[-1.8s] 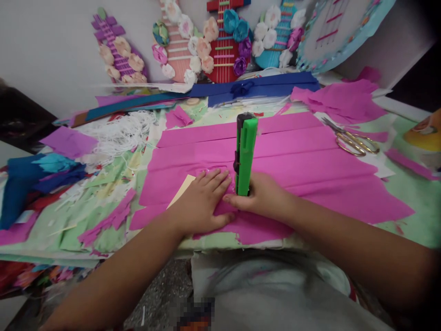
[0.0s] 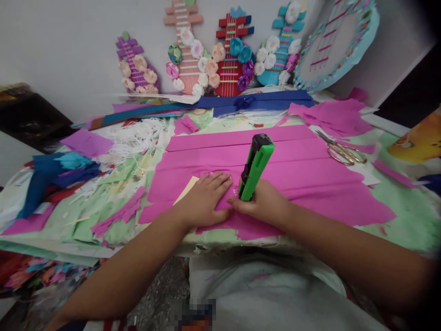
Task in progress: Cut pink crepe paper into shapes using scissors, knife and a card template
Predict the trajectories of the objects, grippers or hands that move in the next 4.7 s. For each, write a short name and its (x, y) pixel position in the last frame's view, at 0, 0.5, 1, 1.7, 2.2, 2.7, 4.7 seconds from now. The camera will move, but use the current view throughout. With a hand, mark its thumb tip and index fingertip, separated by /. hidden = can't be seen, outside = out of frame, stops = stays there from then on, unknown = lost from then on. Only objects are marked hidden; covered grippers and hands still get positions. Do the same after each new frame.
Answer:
green utility knife: (254, 168) (302, 172) (264, 215) (226, 166) (216, 165) (215, 161) (260, 151)
pale yellow card template: (187, 189) (187, 189) (187, 189) (187, 189) (187, 189) (187, 189) (163, 212)
left hand: (230, 209)/(235, 183) (229, 198)/(225, 174) (228, 201)/(224, 176) (233, 206)/(228, 191) (231, 206)/(227, 190) (231, 208)/(227, 190) (151, 200)/(148, 191)
right hand: (229, 201)/(234, 197) (253, 169)/(250, 163) (244, 193)/(242, 174) (214, 163)/(215, 144) (209, 165)/(207, 146) (208, 163)/(207, 144) (329, 151)/(337, 159)

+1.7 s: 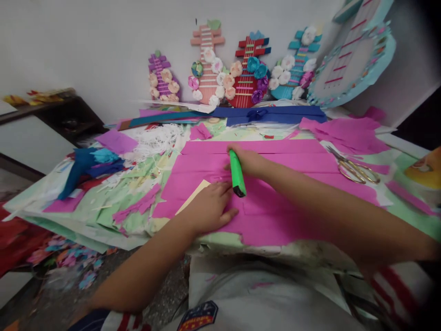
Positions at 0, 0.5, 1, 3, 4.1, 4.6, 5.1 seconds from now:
green utility knife: (236, 172) (228, 172) (227, 169) (266, 162) stops
pale yellow card template: (195, 195) (195, 195) (195, 195) (174, 209) (162, 205) stops
gold-handled scissors: (350, 166) (350, 166) (350, 166) (347, 159) hidden (286, 210) (304, 210)
left hand: (239, 210)/(235, 196) (237, 210)/(234, 195) (237, 212)/(234, 195) (165, 196)/(164, 188) (237, 219)/(233, 208) (236, 230)/(236, 220) (284, 219)/(277, 206)
right hand: (225, 169)/(227, 152) (219, 170)/(219, 153) (219, 168)/(219, 151) (340, 167)/(349, 176) unknown

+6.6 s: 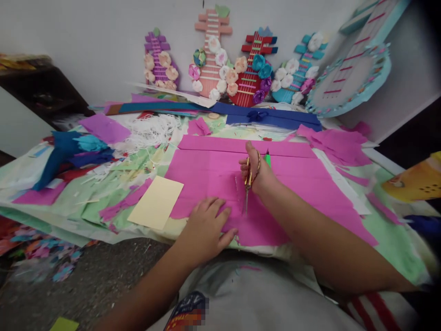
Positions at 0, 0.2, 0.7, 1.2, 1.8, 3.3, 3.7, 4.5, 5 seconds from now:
gold-handled scissors: (248, 179) (247, 181) (246, 186) (242, 193) (243, 195) (246, 188) (242, 192) (244, 202) (252, 203)
right hand: (248, 141)/(242, 159) (247, 143)/(240, 162) (237, 156)/(237, 169) (233, 158)/(236, 172) (235, 160)/(235, 173) (236, 155)/(236, 166) (232, 162)/(233, 172) (232, 175)/(235, 183) (246, 158)/(247, 174)

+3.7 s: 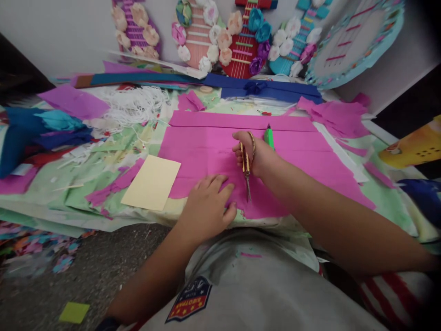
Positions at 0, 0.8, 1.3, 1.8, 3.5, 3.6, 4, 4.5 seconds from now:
gold-handled scissors: (246, 166) (248, 176) (258, 175) (335, 171) hidden hidden (306, 195) (306, 198)
large pink crepe paper sheet: (230, 161) (230, 161) (230, 161) (230, 161) (230, 161) (261, 165) stops
left hand: (234, 202)/(236, 185) (234, 202)/(235, 185) (234, 209)/(235, 186) (232, 195)/(234, 191) (247, 200)/(241, 204) (245, 193)/(240, 198) (239, 168)/(242, 160) (244, 182)/(237, 183)
right hand: (234, 134)/(235, 145) (235, 148)/(238, 157) (251, 126)/(252, 144) (334, 130)/(319, 144) unknown

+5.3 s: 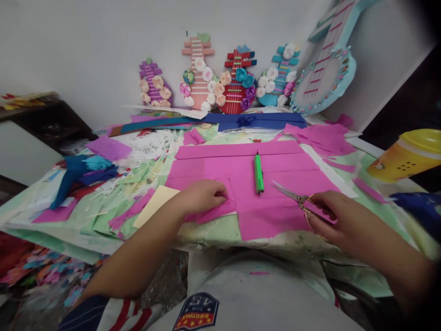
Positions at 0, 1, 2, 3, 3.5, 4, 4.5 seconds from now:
gold-handled scissors: (305, 203) (250, 194) (249, 191) (244, 191) (238, 193) (237, 185) (273, 196)
large pink crepe paper sheet: (248, 188) (247, 179) (244, 175) (240, 174) (236, 174) (234, 172) (246, 183)
left hand: (223, 199)/(226, 201) (227, 192)/(226, 196) (227, 192)/(226, 196) (226, 191)/(227, 193) (221, 188)/(225, 191) (214, 181)/(215, 181) (190, 187)/(189, 199)
right hand: (305, 214)/(306, 208) (258, 204)/(264, 198) (258, 199)/(262, 191) (249, 205)/(257, 189) (242, 199)/(248, 189) (241, 194)/(250, 184) (274, 209)/(283, 199)

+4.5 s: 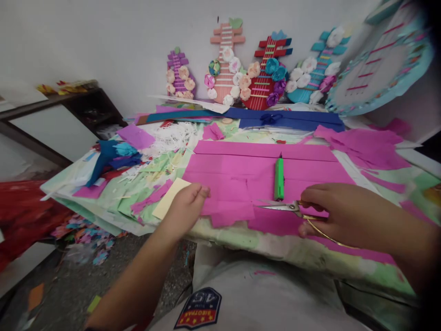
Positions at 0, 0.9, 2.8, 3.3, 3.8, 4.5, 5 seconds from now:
gold-handled scissors: (298, 210) (314, 271) hidden hidden (379, 222) (276, 217) (274, 234)
left hand: (209, 186)/(206, 198) (286, 249)/(286, 250) (357, 316)/(350, 298) (240, 216)/(248, 194) (224, 190)/(223, 196) (224, 190)/(224, 193) (219, 207)/(223, 208)
right hand: (298, 224)/(310, 215) (298, 281)/(315, 282) unknown

